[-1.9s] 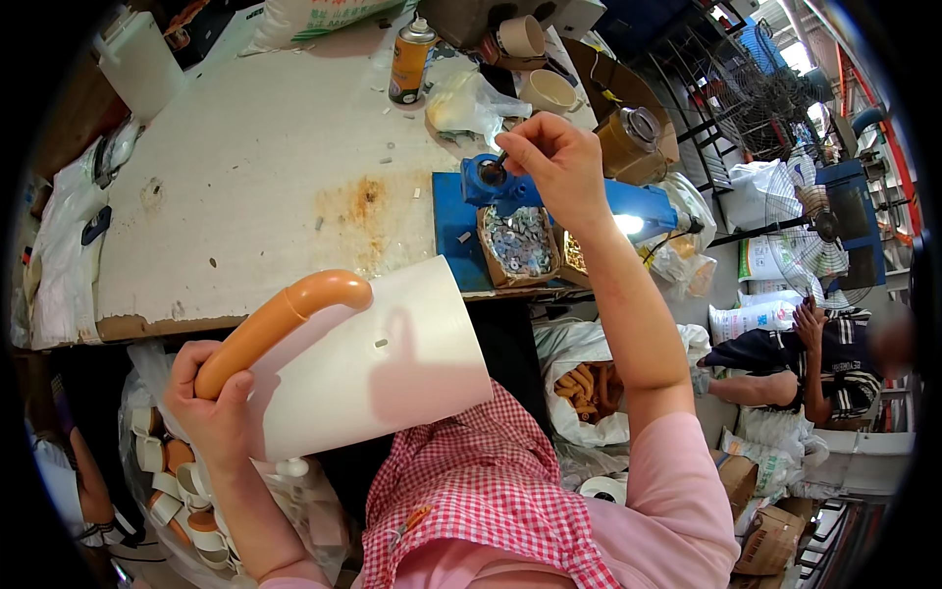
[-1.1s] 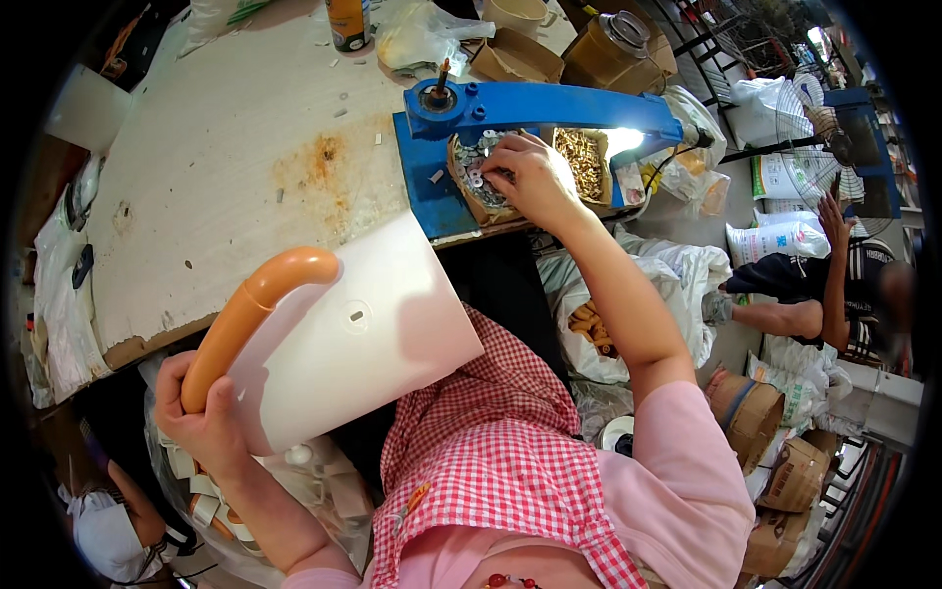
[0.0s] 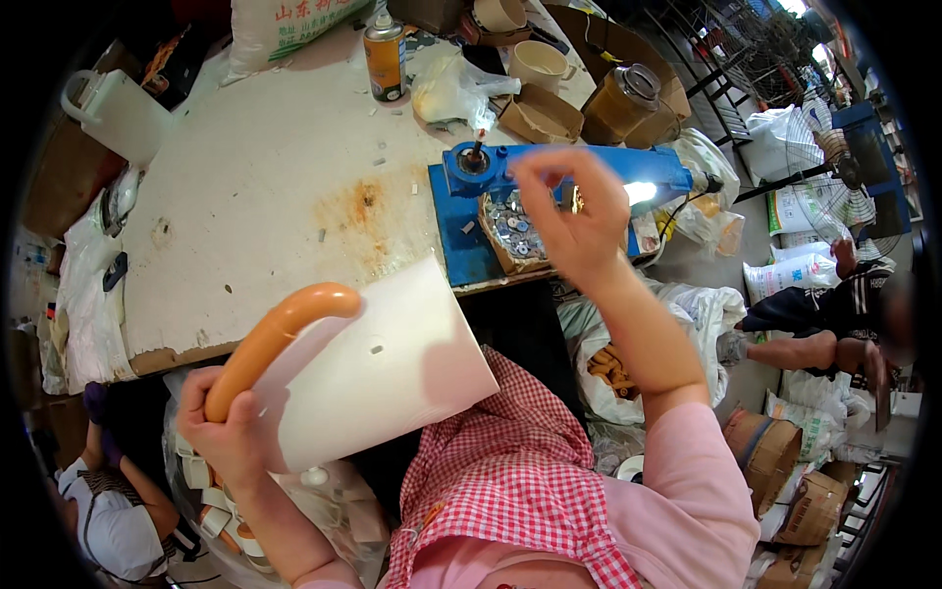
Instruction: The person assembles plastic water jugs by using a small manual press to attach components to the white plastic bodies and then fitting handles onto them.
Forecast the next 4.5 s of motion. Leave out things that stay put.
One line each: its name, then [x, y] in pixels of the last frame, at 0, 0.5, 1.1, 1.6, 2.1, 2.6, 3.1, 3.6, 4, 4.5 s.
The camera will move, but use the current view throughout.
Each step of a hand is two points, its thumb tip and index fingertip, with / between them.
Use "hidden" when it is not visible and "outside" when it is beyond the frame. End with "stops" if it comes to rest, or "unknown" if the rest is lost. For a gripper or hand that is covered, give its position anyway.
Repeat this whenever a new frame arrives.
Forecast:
white plastic jug with orange handle: [368, 368] [412, 183] [432, 182] [425, 195] [433, 199] [433, 195] [440, 198] [431, 199] [448, 218] [355, 194]
left hand: [251, 385]/[229, 377] [293, 139]/[260, 141] [335, 118]/[312, 126] [449, 94]/[422, 94] [455, 105]/[430, 102] [443, 103]/[420, 102] [457, 111]/[426, 106] [453, 122]/[410, 108] [446, 120]/[435, 118] [327, 94]/[324, 89]
right hand: [517, 173]/[521, 174] [520, 181]/[502, 161] [531, 171]/[510, 166] [519, 154]/[493, 153] [516, 151]/[487, 147] [512, 151]/[484, 146] [511, 149]/[484, 146] [508, 150]/[479, 149] [499, 166]/[485, 180] [595, 237]/[612, 224]

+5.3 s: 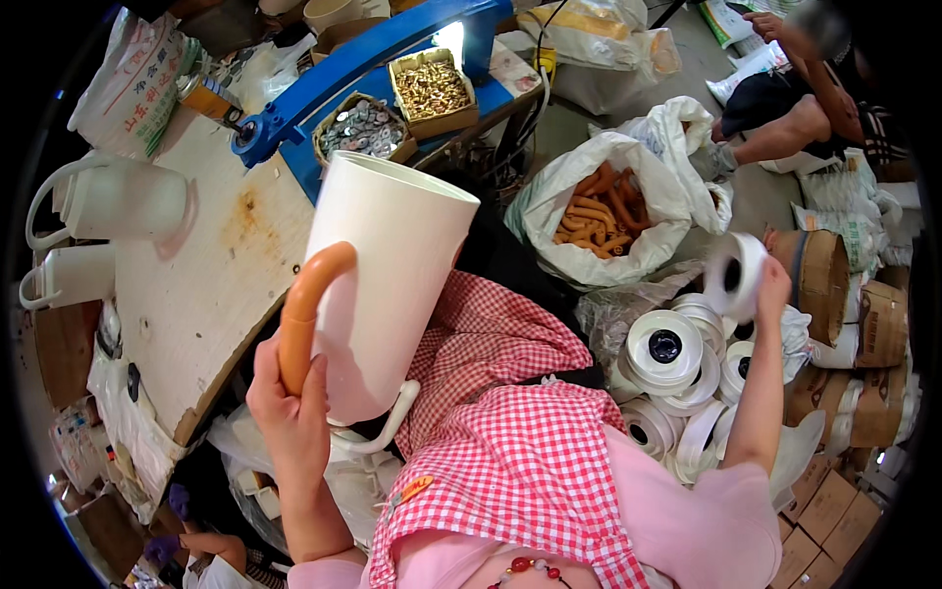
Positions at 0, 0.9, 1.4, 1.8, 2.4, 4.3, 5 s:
white plastic jug with orange handle: [380, 287] [358, 280] [404, 297] [397, 307] [414, 294] hidden hidden
white round jug base cap: [734, 275] [596, 234] [456, 175] [436, 194] [469, 184] hidden hidden
white plastic jug body: [125, 202] [125, 202] [125, 202] [125, 202] [125, 202] [266, 372] [404, 335]
left hand: [315, 365]/[296, 336] [309, 404]/[278, 376] [389, 404]/[359, 374] [401, 402]/[373, 378] [406, 398]/[381, 369] [97, 484]/[87, 462] [294, 376]/[260, 363]
right hand: [764, 259]/[759, 254] [593, 253]/[604, 228] [504, 239]/[475, 163] [471, 239]/[457, 189] [514, 47]/[437, 42] [353, 300]/[363, 289] [436, 120]/[447, 104]

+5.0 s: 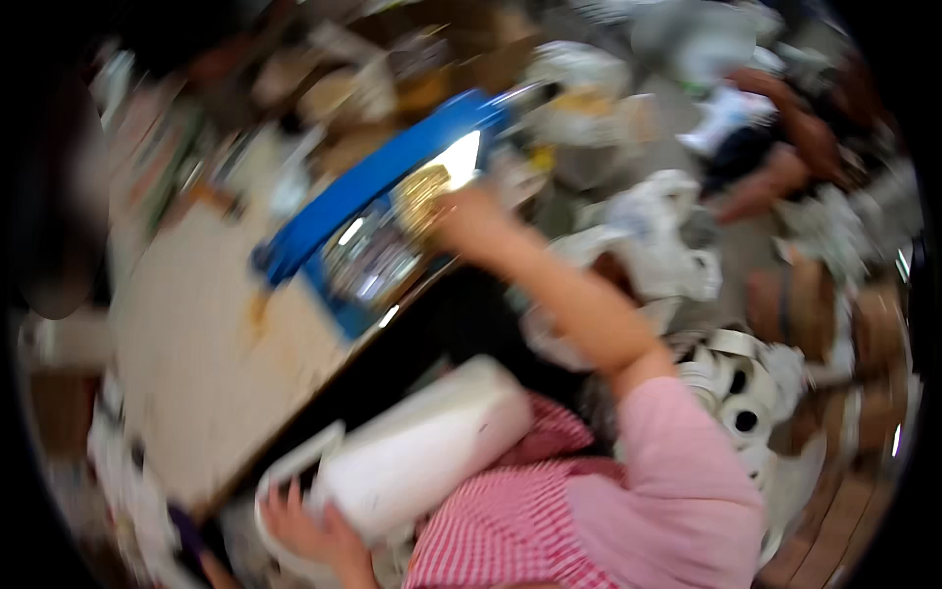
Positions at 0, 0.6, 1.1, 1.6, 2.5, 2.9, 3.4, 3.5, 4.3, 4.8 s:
white plastic jug body: [417, 449] [422, 443] [417, 441] [416, 459] [418, 434] [420, 435] [427, 435] [433, 432] [398, 450] [407, 469]
left hand: [325, 498]/[289, 486] [316, 520]/[292, 497] [312, 510]/[296, 493] [327, 510]/[313, 490] [320, 472]/[311, 454] [325, 462]/[317, 442] [327, 451]/[319, 430] [327, 449]/[318, 428] [308, 491]/[296, 470] [325, 511]/[312, 495]
right hand: [432, 253]/[439, 235] [400, 232]/[404, 238] [353, 273]/[354, 279] [331, 272]/[323, 267] [226, 279]/[227, 277] [228, 282]/[232, 275] [231, 294]/[240, 284] [258, 309]/[270, 302] [336, 318]/[335, 316] [298, 264]/[297, 258]

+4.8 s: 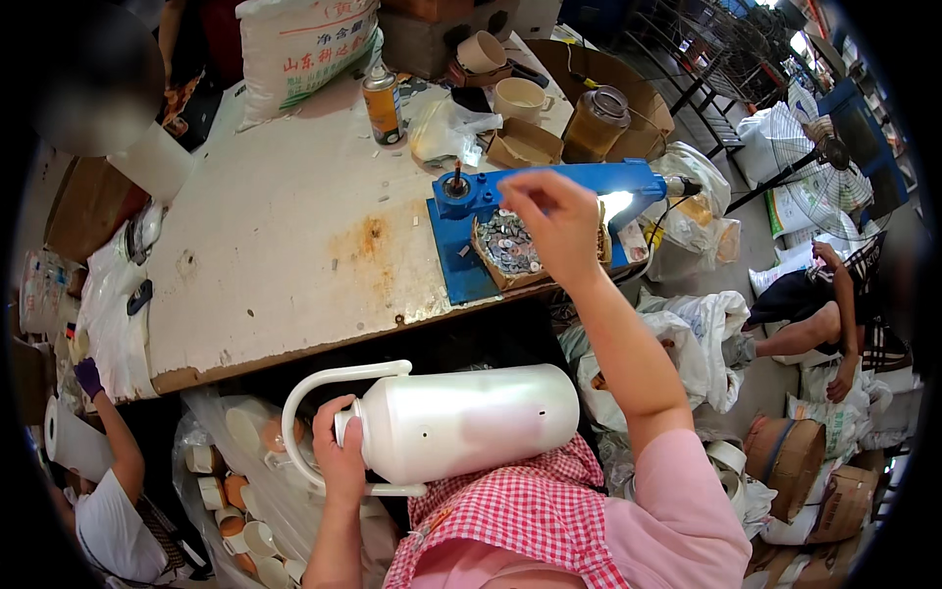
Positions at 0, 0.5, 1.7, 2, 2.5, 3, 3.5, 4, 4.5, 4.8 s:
white plastic jug body: [464, 423] [463, 422] [324, 316] [399, 213] [510, 193] [509, 195] [510, 192] [450, 159] [465, 177] [501, 191]
orange plastic handle: hidden hidden hidden hidden hidden hidden hidden hidden [676, 361] [677, 335]
small metal washer: [500, 194] [465, 153] hidden hidden hidden hidden hidden hidden hidden hidden
left hand: [355, 423]/[349, 402] [360, 423]/[353, 401] [188, 388]/[198, 372] [230, 242]/[244, 227] [371, 182]/[383, 176] [372, 187]/[383, 181] [430, 143]/[425, 125] [389, 127]/[384, 114] [395, 134]/[392, 118] [407, 160]/[411, 133]
right hand: [509, 194]/[510, 188] [479, 160]/[473, 152] [413, 284]/[414, 264] [524, 175]/[521, 170] [629, 182]/[625, 175] [620, 186]/[617, 181] [615, 330]/[615, 328] [616, 359]/[617, 353] [666, 359]/[669, 361] [661, 335]/[665, 335]

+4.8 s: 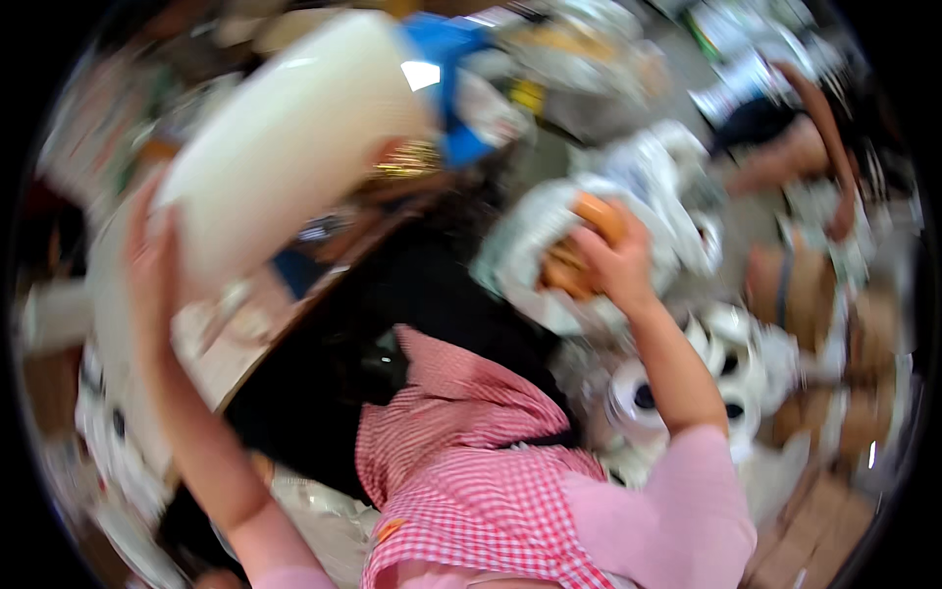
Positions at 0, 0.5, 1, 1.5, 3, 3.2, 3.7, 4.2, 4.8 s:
white plastic jug body: [287, 155] [266, 180] [262, 201] [263, 192] [290, 156] [292, 146] [163, 352] [237, 462] [247, 432]
orange plastic handle: [601, 221] [227, 109] [233, 136] [197, 130] [213, 82] [202, 70] [75, 358] [186, 434] [195, 429]
left hand: [167, 209]/[163, 177] [213, 182]/[192, 153] [212, 170]/[194, 150] [222, 181]/[200, 158] [204, 116]/[192, 108] [184, 108]/[172, 109] [76, 405]/[74, 399] [202, 450]/[188, 447] [204, 459]/[184, 458]
right hand: [576, 229]/[584, 226] [153, 166]/[193, 129] [165, 145]/[199, 149] [158, 191]/[197, 142] [384, 31]/[382, 40] [433, 20]/[406, 39] [421, 146]/[426, 137] [443, 115]/[444, 109] [241, 131]/[240, 120]

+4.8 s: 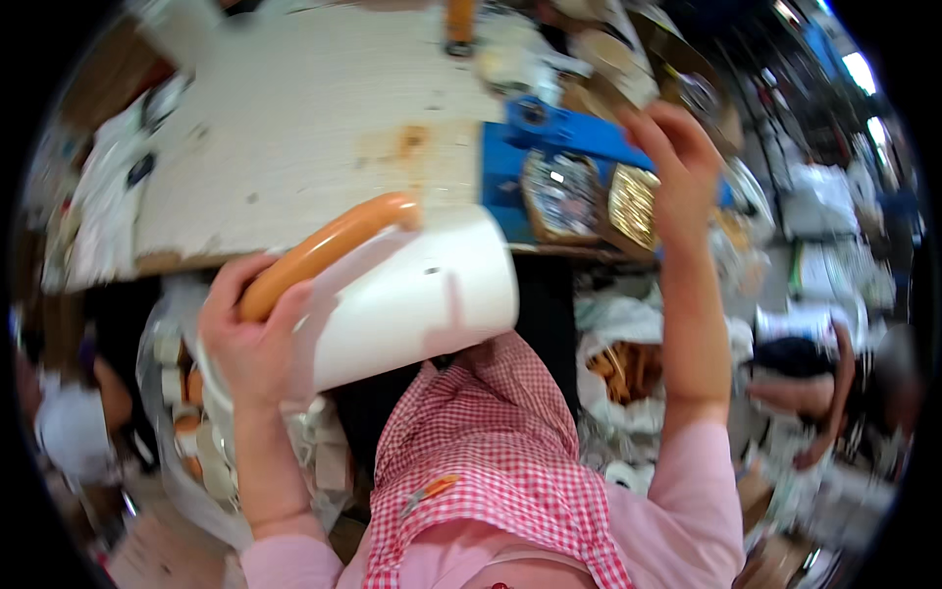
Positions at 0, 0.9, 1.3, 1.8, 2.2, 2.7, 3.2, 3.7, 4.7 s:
white plastic jug body: [390, 302] [396, 296] [404, 292] [405, 296] [415, 289] [411, 288] [384, 288] [381, 268] [396, 278]
orange plastic handle: [324, 247] [301, 219] [302, 212] [322, 231] [330, 232] [325, 233] [276, 212] [258, 196] [288, 237]
small brass rivet: [623, 121] hidden hidden [580, 96] [580, 96] [580, 96] hidden hidden hidden
small metal washer: hidden hidden [557, 198] [615, 104] [581, 87] [581, 88] [602, 208] hidden hidden
left hand: [300, 283]/[272, 261] [261, 263]/[241, 246] [257, 260]/[233, 243] [290, 276]/[262, 256] [296, 269]/[266, 251] [292, 274]/[262, 257] [238, 267]/[223, 256] [224, 254]/[220, 246] [289, 271]/[267, 257]
right hand: [638, 123]/[637, 114] [572, 90]/[571, 76] [572, 200]/[568, 189] [622, 119]/[626, 108] [592, 94]/[596, 92] [596, 98]/[598, 95] [610, 209]/[616, 206] [553, 221]/[556, 219] [502, 205]/[497, 183]

